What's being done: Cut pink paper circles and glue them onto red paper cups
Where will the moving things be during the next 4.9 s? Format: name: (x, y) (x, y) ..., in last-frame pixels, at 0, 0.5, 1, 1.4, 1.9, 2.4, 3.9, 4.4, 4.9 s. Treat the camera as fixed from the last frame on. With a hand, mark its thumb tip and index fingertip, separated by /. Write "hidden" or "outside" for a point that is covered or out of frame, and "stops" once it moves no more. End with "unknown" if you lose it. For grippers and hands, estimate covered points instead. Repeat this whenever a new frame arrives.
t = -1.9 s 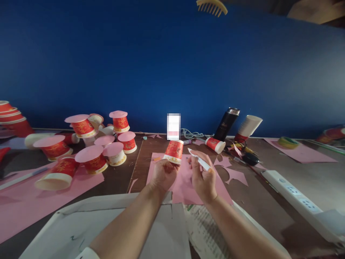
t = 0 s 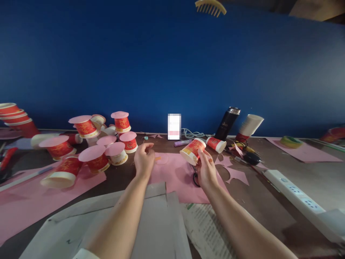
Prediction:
red paper cup: (194, 151) (194, 151) (193, 150) (192, 151) (181, 158) stops
white marker pen: (207, 155) (207, 155) (207, 154) (204, 154) (204, 152) (199, 158) (163, 141) (165, 141) (167, 139)
small orange marker cap: (158, 159) (159, 158) (161, 157) (164, 153) (170, 146) (177, 153) hidden hidden hidden
left hand: (151, 151)/(153, 145) (160, 159)/(160, 160) (159, 156)/(160, 158) (165, 155)/(166, 152) (170, 151)/(171, 147) (175, 155)/(178, 153) (157, 152)/(158, 152) (158, 156)/(163, 155) (153, 157)/(156, 146)
right hand: (200, 150)/(197, 148) (202, 151)/(198, 147) (198, 151)/(200, 147) (191, 153)/(201, 146) (195, 153)/(200, 144) (193, 160)/(189, 155) (193, 155)/(198, 146) (181, 162)/(194, 145) (180, 164)/(192, 146)

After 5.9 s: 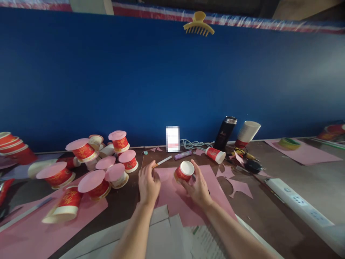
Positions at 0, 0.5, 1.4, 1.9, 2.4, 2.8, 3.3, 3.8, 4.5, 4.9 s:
red paper cup: (184, 172) (164, 167) (146, 162) (158, 168) (159, 170) (160, 170) (161, 169) (161, 170) (164, 170) (164, 170)
white marker pen: (164, 160) (164, 160) (164, 160) (164, 160) (164, 160) (164, 160) (164, 160) (164, 160) (154, 165) (155, 166)
left hand: (156, 172)/(157, 161) (167, 170)/(159, 161) (152, 162)/(141, 159) (161, 170)/(154, 161) (162, 173)/(156, 165) (162, 172)/(157, 164) (163, 172)/(157, 165) (163, 170)/(154, 161) (155, 166)/(154, 162) (153, 167)/(154, 167)
right hand: (181, 178)/(191, 161) (180, 183)/(189, 163) (196, 183)/(198, 178) (193, 187)/(196, 180) (193, 187)/(196, 180) (193, 187)/(196, 180) (193, 187)/(195, 180) (192, 180)/(196, 174) (191, 179)/(188, 176) (177, 198)/(172, 192)

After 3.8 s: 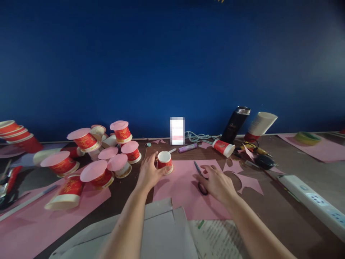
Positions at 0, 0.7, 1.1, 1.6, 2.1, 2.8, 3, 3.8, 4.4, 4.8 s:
white marker pen: (172, 150) (156, 157) (157, 159) (153, 149) (187, 173) (204, 181) (198, 181) (195, 193) (193, 195) (194, 196)
small orange marker cap: hidden hidden hidden hidden (173, 169) (184, 176) (184, 180) hidden hidden hidden
left hand: (167, 163)/(157, 152) (158, 158)/(158, 154) (157, 159)/(157, 159) (147, 155)/(147, 153) (170, 174)/(170, 171) (179, 179)/(178, 172) (186, 184)/(182, 189) (145, 173)/(143, 165) (160, 171)/(169, 160) (167, 168)/(170, 162)
right hand: (197, 173)/(201, 168) (196, 173)/(193, 170) (182, 191)/(176, 185) (181, 196)/(176, 189) unknown

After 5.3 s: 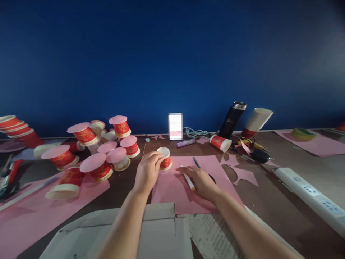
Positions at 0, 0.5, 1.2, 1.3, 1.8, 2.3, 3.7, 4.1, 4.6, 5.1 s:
white marker pen: (188, 180) (188, 180) (188, 180) (188, 181) (186, 178) (181, 174) (182, 149) (179, 147) (174, 144) (165, 144)
left hand: (162, 159)/(165, 157) (163, 158)/(165, 157) (161, 160)/(168, 156) (161, 160)/(168, 156) (162, 160)/(167, 156) (162, 160)/(167, 156) (161, 160)/(166, 156) (160, 160)/(166, 156) (155, 161)/(166, 156) (154, 162)/(166, 156)
right hand: (188, 180)/(177, 170) (188, 181)/(177, 170) (185, 178)/(177, 170) (184, 177)/(177, 170) (181, 176)/(176, 164) (176, 176)/(173, 163) (177, 155)/(177, 159) (172, 151)/(175, 156) (167, 151)/(172, 152) (163, 152)/(168, 149)

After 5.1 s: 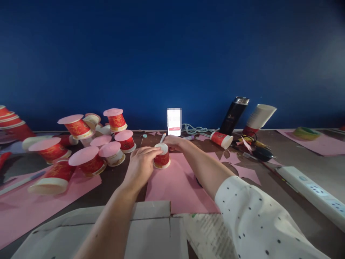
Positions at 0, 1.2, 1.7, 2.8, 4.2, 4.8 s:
red paper cup: (162, 156) (162, 156) (162, 155) (162, 156) (162, 157) (151, 150)
white marker pen: (162, 139) hidden (171, 166) (171, 171) (186, 151) (196, 156)
left hand: (150, 157)/(163, 151) (148, 159)/(162, 151) (150, 159)/(162, 152) (147, 159)/(162, 150) (150, 158)/(162, 151) (149, 150)/(148, 148)

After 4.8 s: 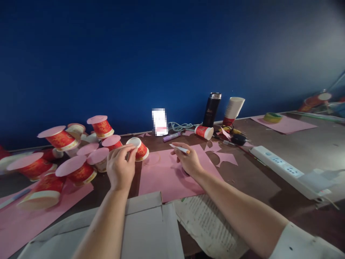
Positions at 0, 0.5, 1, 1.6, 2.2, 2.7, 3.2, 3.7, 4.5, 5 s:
red paper cup: (139, 150) (134, 147) (134, 148) (137, 147) (139, 146) (139, 145) (139, 143) (143, 140) stops
white marker pen: (180, 149) (175, 155) (173, 158) (173, 159) (174, 159) (173, 159) (172, 160) (172, 160) (173, 152) (180, 145)
left hand: (136, 149)/(135, 148) (133, 150)/(132, 148) (133, 150)/(133, 149) (135, 150)/(135, 149) (137, 150)/(137, 149) (138, 150)/(138, 147) (137, 151)/(139, 144) (136, 152)/(139, 143) (138, 159)/(140, 155) (142, 162)/(141, 166)
right hand: (175, 148)/(172, 144) (169, 155)/(166, 150) (169, 159)/(164, 155) (168, 159)/(163, 155) (167, 160)/(163, 155) (168, 160)/(163, 154) (167, 160)/(163, 155) (166, 160)/(163, 156) (169, 157)/(168, 144) (175, 155)/(178, 138)

